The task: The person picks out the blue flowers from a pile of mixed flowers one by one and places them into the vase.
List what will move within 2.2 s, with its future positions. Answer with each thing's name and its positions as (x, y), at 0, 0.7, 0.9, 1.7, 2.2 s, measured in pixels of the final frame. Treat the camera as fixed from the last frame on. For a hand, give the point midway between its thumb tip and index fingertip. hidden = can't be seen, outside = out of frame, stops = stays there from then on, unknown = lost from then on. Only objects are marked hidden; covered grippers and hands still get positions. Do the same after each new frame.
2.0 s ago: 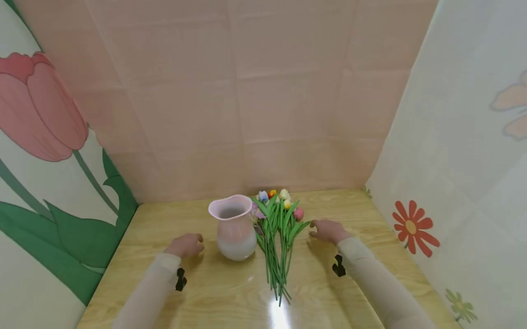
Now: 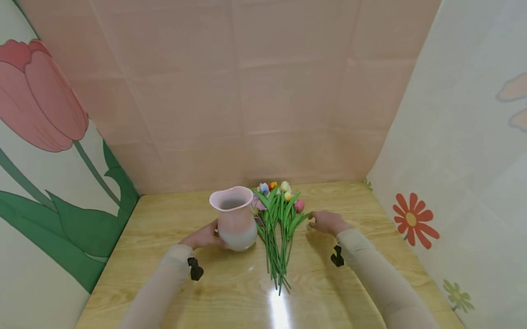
right hand: (322, 221) (287, 217) (280, 224) stops

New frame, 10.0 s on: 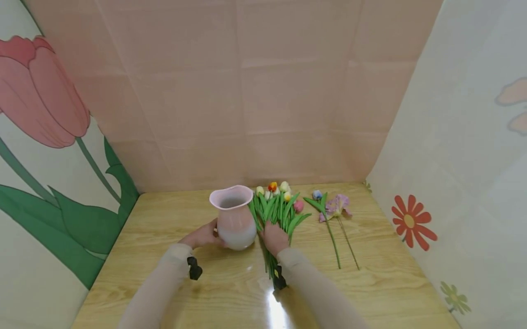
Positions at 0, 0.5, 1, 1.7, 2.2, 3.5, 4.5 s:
red-orange tulip: (272, 201) (271, 201) (273, 201) (303, 181) (324, 198) (321, 203) (321, 203)
right hand: (277, 231) (284, 221) (289, 210) (323, 196) (342, 205) (325, 214) (296, 232)

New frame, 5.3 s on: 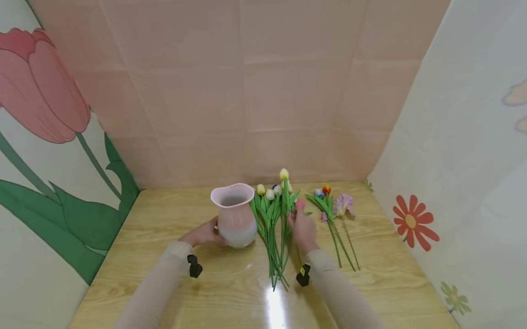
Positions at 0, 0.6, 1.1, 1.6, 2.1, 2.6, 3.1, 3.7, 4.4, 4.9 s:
yellow tulip: (286, 193) (305, 183) (325, 190) (335, 200) stops
cream tulip: (286, 192) (286, 192) (286, 192) (286, 192) (286, 192) (286, 192) (286, 192) (285, 198) (286, 198) (293, 175)
right hand: (304, 213) (323, 199) (341, 204) (352, 214) (351, 211) (322, 206) (299, 222) (296, 222) (299, 213) (312, 194)

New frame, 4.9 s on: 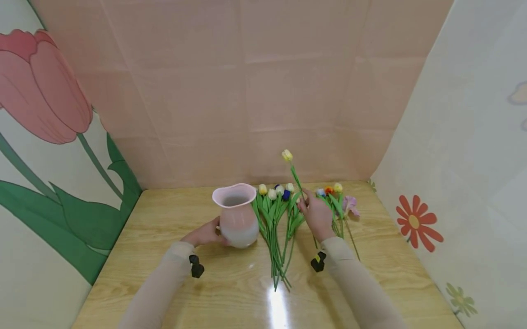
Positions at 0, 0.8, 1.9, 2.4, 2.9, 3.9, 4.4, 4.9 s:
cream tulip: (296, 175) (332, 194) (330, 201) stops
white tulip: (273, 205) (273, 205) (273, 205) (273, 205) (273, 205) (273, 208) (281, 197) (306, 177)
right hand: (314, 194) (346, 208) (347, 214) (323, 206) (290, 221) (288, 228) (301, 210) (326, 197)

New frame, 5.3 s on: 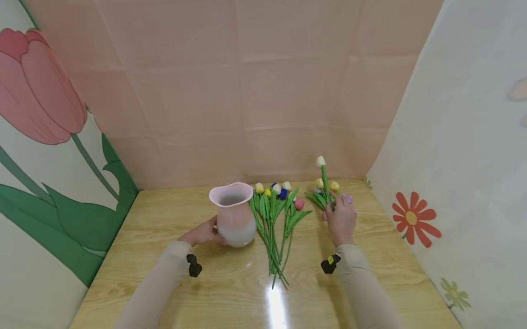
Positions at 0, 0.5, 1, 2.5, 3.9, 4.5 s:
white tulip: (325, 179) (337, 195) (334, 199) stops
pink tulip: (296, 212) (296, 212) (296, 212) (296, 212) (295, 197) (315, 187)
right hand: (343, 197) (353, 209) (349, 216) (301, 234) (307, 217) (337, 198)

